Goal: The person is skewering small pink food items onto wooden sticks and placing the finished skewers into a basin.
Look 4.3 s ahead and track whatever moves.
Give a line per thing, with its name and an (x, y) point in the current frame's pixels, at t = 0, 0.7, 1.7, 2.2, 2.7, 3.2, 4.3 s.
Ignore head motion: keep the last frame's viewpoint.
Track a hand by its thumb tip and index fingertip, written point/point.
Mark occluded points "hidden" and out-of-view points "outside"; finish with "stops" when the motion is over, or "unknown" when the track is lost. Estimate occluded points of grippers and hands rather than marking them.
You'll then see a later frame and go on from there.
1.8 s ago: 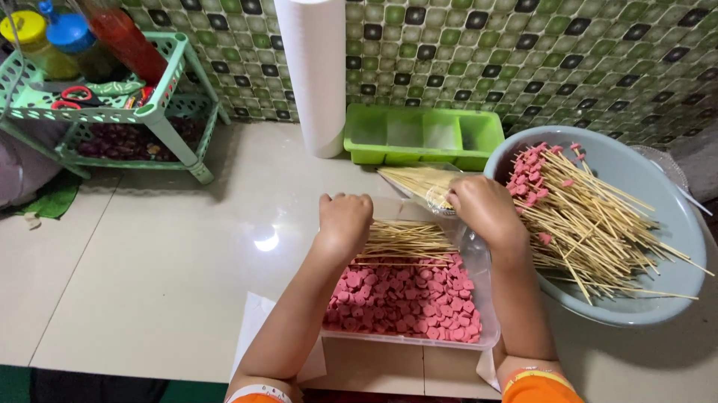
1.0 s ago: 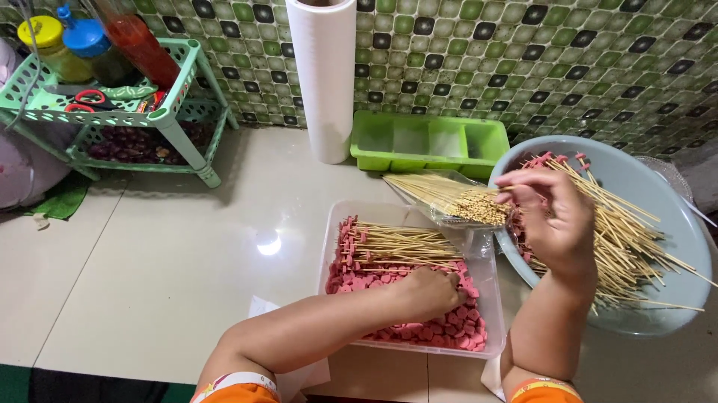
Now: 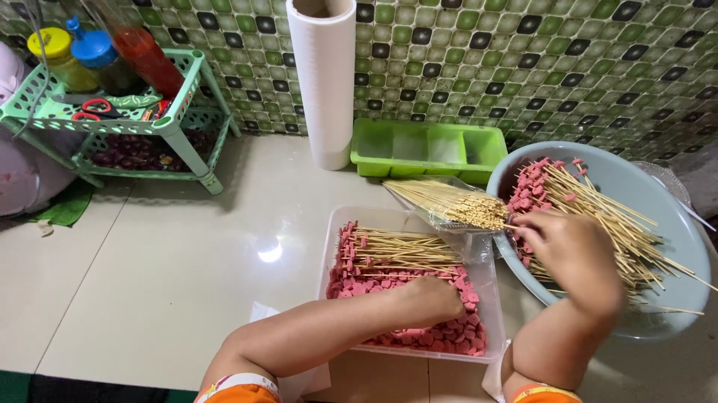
wooden skewer: (494, 224) hidden (489, 233) (492, 233) (491, 235) (494, 237) (449, 256)
left hand: (438, 306)/(433, 310) (401, 301)/(436, 290) (387, 231)/(398, 206) (387, 230)/(396, 206) (390, 234)/(399, 213) (392, 238)/(405, 216) (403, 254)/(410, 242)
right hand: (519, 232)/(515, 216) (476, 219)/(473, 221) (584, 254)/(571, 242) (586, 256)/(572, 240) (585, 257)/(570, 243) (585, 257)/(566, 243) (501, 281)/(488, 261)

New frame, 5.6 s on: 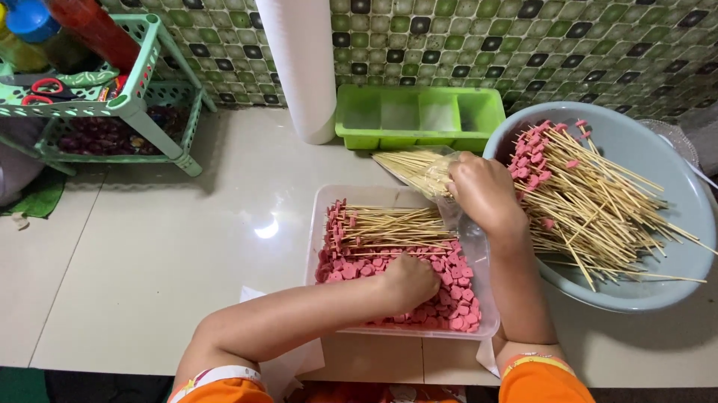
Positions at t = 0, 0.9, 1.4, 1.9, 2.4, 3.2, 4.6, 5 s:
wooden skewer: hidden (563, 216) (552, 227) (508, 250) (442, 229) (487, 225) (484, 229) (482, 231)
left hand: (420, 281)/(418, 286) (392, 275)/(392, 266) (382, 243)/(399, 209) (409, 276)/(406, 275) (410, 241)/(414, 222) (398, 317)/(393, 308) (394, 312)/(391, 312) (401, 290)/(419, 278)
right hand: (452, 185)/(459, 185) (640, 236)/(645, 232) outside/(681, 228) (595, 242)/(622, 223) (496, 265)/(449, 229) (515, 242)/(498, 221) (517, 251)/(493, 225) (519, 256)/(490, 227)

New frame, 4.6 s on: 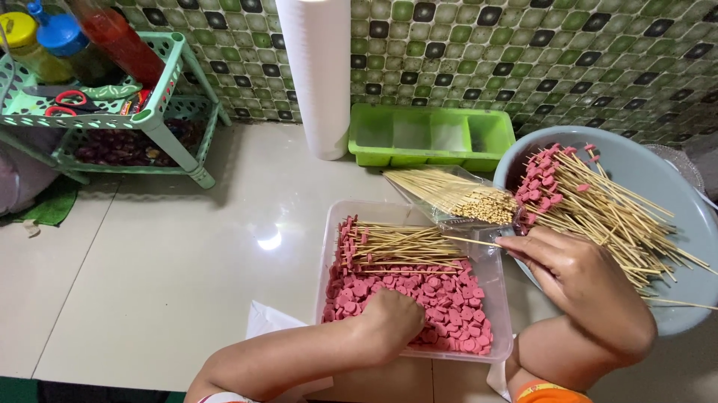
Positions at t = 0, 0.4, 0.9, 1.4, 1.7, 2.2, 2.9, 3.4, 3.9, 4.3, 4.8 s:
wooden skewer: (494, 244) (492, 246) (465, 239) (462, 235) (464, 238) (463, 242) (443, 285) hidden hidden hidden hidden
small pink food piece: hidden hidden (409, 220) (412, 223) (411, 228) (416, 237) hidden hidden hidden hidden hidden
left hand: (399, 323)/(396, 324) (410, 302)/(428, 291) (400, 230)/(413, 193) (401, 233)/(410, 190) (406, 243)/(412, 192) (417, 254)/(427, 199) (389, 271)/(381, 281) (362, 235)/(361, 234) (415, 312)/(413, 309) (422, 313)/(422, 312) (433, 302)/(426, 304)
right hand: (526, 267)/(503, 240) (529, 272)/(500, 242) (508, 275)/(477, 238) (493, 266)/(472, 231) (495, 268)/(472, 233) (495, 272)/(469, 236) (471, 267)/(450, 244) (470, 219)/(471, 220) (468, 204)/(470, 205) (477, 200)/(475, 191) (546, 185)/(557, 181)

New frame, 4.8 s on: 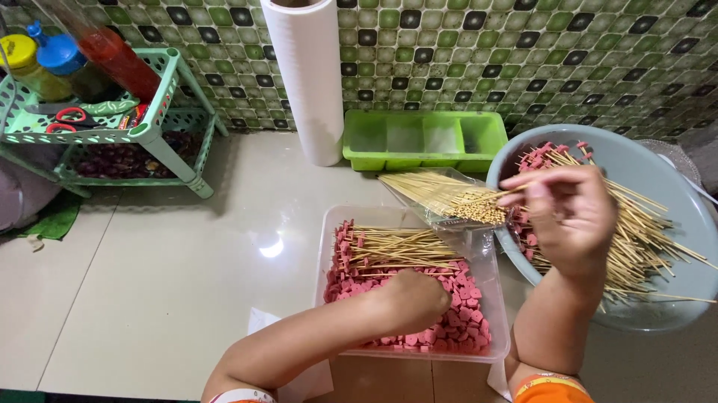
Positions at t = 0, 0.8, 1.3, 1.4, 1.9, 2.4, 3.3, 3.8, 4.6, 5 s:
wooden skewer: (482, 198) (524, 229) (474, 239) (464, 244) (456, 232) (457, 235) (461, 232) (464, 232) (413, 268) (404, 270)
small pink food piece: hidden hidden (392, 248) (399, 253) (380, 211) (384, 215) (389, 202) (391, 201) hidden hidden
left hand: (431, 305)/(424, 307) (403, 267)/(404, 259) (384, 255)/(384, 248) (392, 257)/(390, 252) (380, 222)/(382, 214) (385, 229)/(387, 217) (387, 222)/(390, 197) (392, 224)/(394, 197) (363, 248)/(354, 261) (381, 263)/(382, 269)
right hand: (532, 186)/(542, 182) (638, 212)/(657, 196) (507, 253)/(496, 237) (488, 252)/(470, 231) (501, 266)/(466, 220) (495, 264)/(465, 219) (495, 255)/(467, 215) (499, 254)/(469, 214) (482, 232)/(469, 217) (451, 206)/(459, 209)

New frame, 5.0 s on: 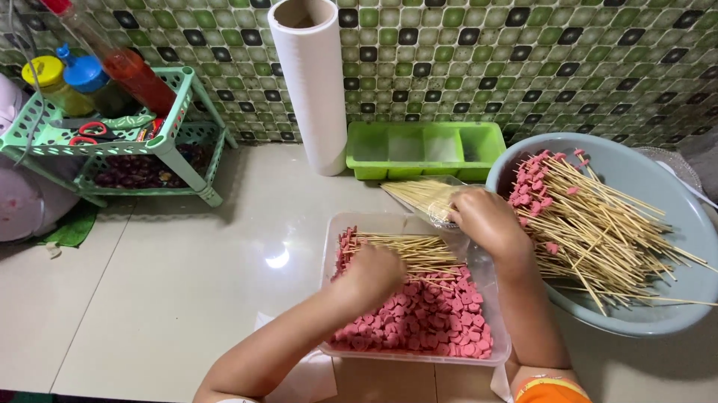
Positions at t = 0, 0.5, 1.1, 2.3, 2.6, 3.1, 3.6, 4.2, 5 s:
wooden skewer: hidden hidden hidden (480, 213) (482, 214) (543, 253) (466, 253) (449, 237) (449, 246)
small pink food piece: hidden hidden hidden hidden hidden hidden hidden (382, 212) (398, 234)
left hand: (383, 270)/(384, 276) (407, 315)/(404, 314) (420, 324)/(419, 315) (450, 326)/(446, 320) (425, 335)/(417, 336) (413, 281)/(407, 274) (400, 273)/(399, 265) (381, 222)/(383, 198) (395, 246)/(399, 226)
right hand: (452, 214)/(459, 217) (462, 208)/(464, 212) (479, 209)/(471, 197) (518, 217)/(520, 206) (543, 217)/(547, 207) (670, 280)/(670, 266) (489, 266)/(475, 251) (496, 275)/(461, 234) (489, 282)/(458, 243)

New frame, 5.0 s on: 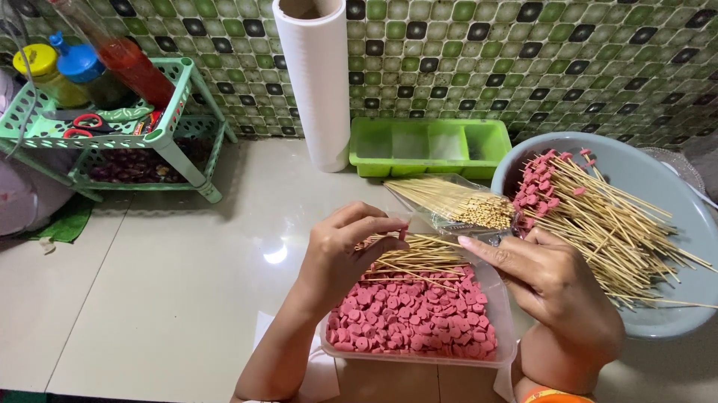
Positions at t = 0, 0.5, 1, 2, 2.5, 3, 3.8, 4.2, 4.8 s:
wooden skewer: (454, 244) (433, 275) hidden hidden hidden hidden hidden hidden hidden
wooden skewer: hidden hidden hidden hidden hidden hidden (518, 259) (513, 272) (465, 244)
left hand: (399, 243)/(404, 224) (406, 278)/(410, 277) (376, 242)/(361, 249) (412, 304)/(404, 268) (400, 296)/(397, 264) (395, 290)/(394, 257) (425, 278)/(433, 239) (417, 273)/(420, 264) (407, 261)/(399, 241)
right hand: (494, 280)/(463, 241) (469, 289)/(433, 256) (480, 274)/(462, 238) (453, 216)/(460, 222) (456, 216)/(462, 220) (474, 208)/(475, 214) (620, 281)/(632, 283) (589, 289)/(610, 280) (514, 253)/(486, 239)

